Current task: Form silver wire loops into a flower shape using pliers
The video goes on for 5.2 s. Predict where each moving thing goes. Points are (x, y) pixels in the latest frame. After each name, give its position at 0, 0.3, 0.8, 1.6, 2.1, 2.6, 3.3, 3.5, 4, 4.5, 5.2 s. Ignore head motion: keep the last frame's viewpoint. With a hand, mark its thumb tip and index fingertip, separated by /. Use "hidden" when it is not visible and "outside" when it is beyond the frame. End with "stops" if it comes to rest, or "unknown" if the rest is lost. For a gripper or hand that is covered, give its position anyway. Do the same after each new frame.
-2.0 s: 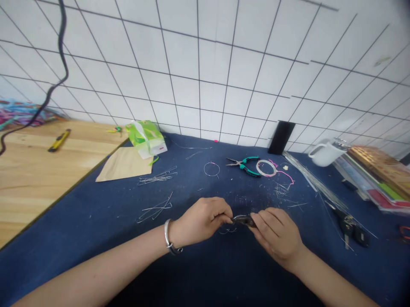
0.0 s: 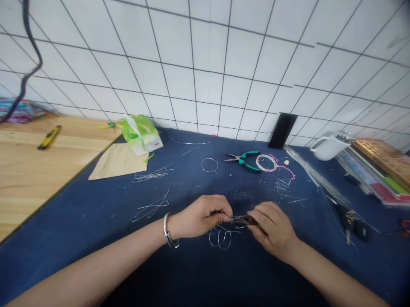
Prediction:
silver wire flower: (222, 231) (224, 230) (221, 232) (216, 208) (215, 203) (215, 205) (215, 205) (216, 205) (216, 206) (218, 207) (219, 197)
yellow-handled pliers: (250, 220) (249, 220) (247, 221) (253, 197) (259, 187) stops
left hand: (229, 216)/(230, 223) (228, 214)/(230, 221) (225, 214)/(228, 221) (220, 194)/(220, 197) (217, 183)/(217, 188) (220, 187)/(219, 191) (220, 186)/(219, 192) (218, 185)/(219, 190) (219, 185)/(220, 188) (219, 185)/(222, 190) (217, 185)/(218, 184)
right hand: (252, 225)/(249, 216) (252, 225)/(248, 216) (251, 227)/(247, 219) (251, 202)/(250, 196) (225, 182)/(223, 186) (226, 185)/(225, 190) (225, 188)/(224, 191) (227, 188)/(225, 193) (227, 187)/(225, 191) (227, 187)/(226, 192) (231, 180)/(230, 187)

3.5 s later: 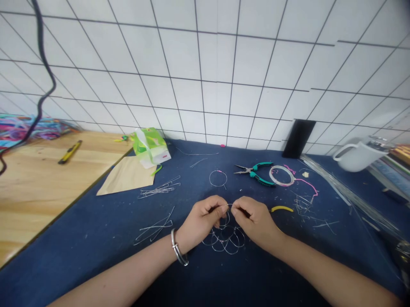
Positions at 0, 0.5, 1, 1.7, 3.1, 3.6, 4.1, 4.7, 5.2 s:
silver wire flower: (224, 233) (225, 233) (227, 235) (228, 222) (225, 221) (225, 213) (227, 209) (227, 214) (230, 217)
left hand: (227, 207)/(228, 213) (228, 206)/(229, 210) (228, 207)/(231, 212) (225, 207)/(227, 204) (220, 195)/(225, 201) (219, 196)/(226, 197) (221, 212)/(226, 191) (226, 215)/(228, 194) (229, 216)/(230, 197)
right hand: (237, 210)/(235, 216) (237, 208)/(235, 213) (238, 209)/(236, 215) (241, 200)/(241, 208) (242, 198)/(236, 202) (244, 195)/(238, 197) (246, 192)/(241, 195) (244, 194)/(239, 197) (246, 197)/(241, 198)

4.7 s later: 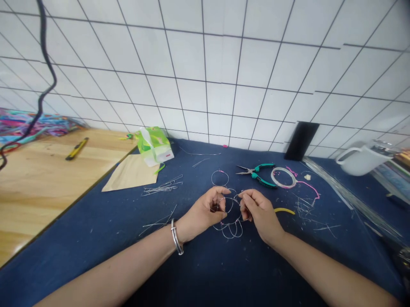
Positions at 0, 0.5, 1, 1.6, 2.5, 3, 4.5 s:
silver wire flower: (229, 214) (231, 217) (230, 214) (231, 220) (234, 219) (233, 219) (227, 225)
left hand: (228, 215)/(230, 194) (230, 216)/(232, 197) (230, 211)/(227, 194) (230, 214)/(228, 200) (227, 215)/(230, 198) (227, 211)/(229, 197) (225, 205)/(223, 194)
right hand: (246, 195)/(241, 198) (247, 198)/(243, 199) (247, 199)/(244, 197) (238, 214)/(239, 202) (247, 200)/(244, 205) (246, 199)/(243, 205) (240, 206)/(239, 210)

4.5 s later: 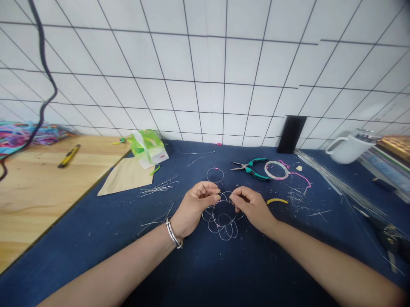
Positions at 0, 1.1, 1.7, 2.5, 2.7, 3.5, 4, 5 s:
silver wire flower: (222, 216) (221, 220) (220, 221) (223, 224) (224, 225) (222, 224) (222, 228) (218, 203)
left hand: (220, 197)/(217, 188) (218, 197)/(221, 199) (220, 197)/(221, 198) (219, 207)/(223, 206) (220, 208)/(224, 206) (223, 208)/(222, 207) (227, 210)/(226, 209) (214, 190)/(214, 193)
right hand: (234, 197)/(233, 201) (232, 199)/(230, 204) (231, 200)/(229, 205) (231, 203)/(228, 208) (232, 202)/(225, 203) (234, 202)/(227, 199) stops

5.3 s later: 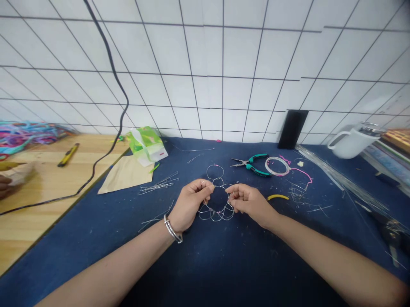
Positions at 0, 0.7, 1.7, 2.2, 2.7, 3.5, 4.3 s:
silver wire flower: (217, 200) (217, 205) (222, 211) (220, 218) (221, 217) (223, 214) (225, 212)
short silver wire piece: hidden hidden hidden hidden (163, 178) (234, 187) (246, 198)
left hand: (214, 187)/(214, 191) (216, 191)/(215, 194) (219, 194)/(217, 196) (214, 186)/(218, 180) unknown
right hand: (231, 203)/(228, 193) (234, 201)/(229, 193) (201, 176)/(200, 179) (163, 174)/(166, 176) (164, 172)/(163, 171) (239, 184)/(234, 182) (252, 200)/(245, 198)

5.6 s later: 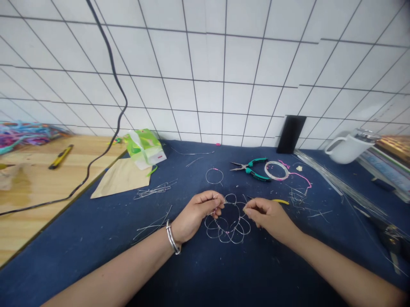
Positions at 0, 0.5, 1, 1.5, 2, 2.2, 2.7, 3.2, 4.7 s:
left hand: (222, 200)/(225, 203) (218, 197)/(224, 202) (217, 196)/(224, 202) (217, 196)/(224, 201) (219, 198)/(225, 203) (219, 199)/(225, 203) (224, 207)/(228, 209) (226, 209)/(229, 207) (226, 212)/(228, 208)

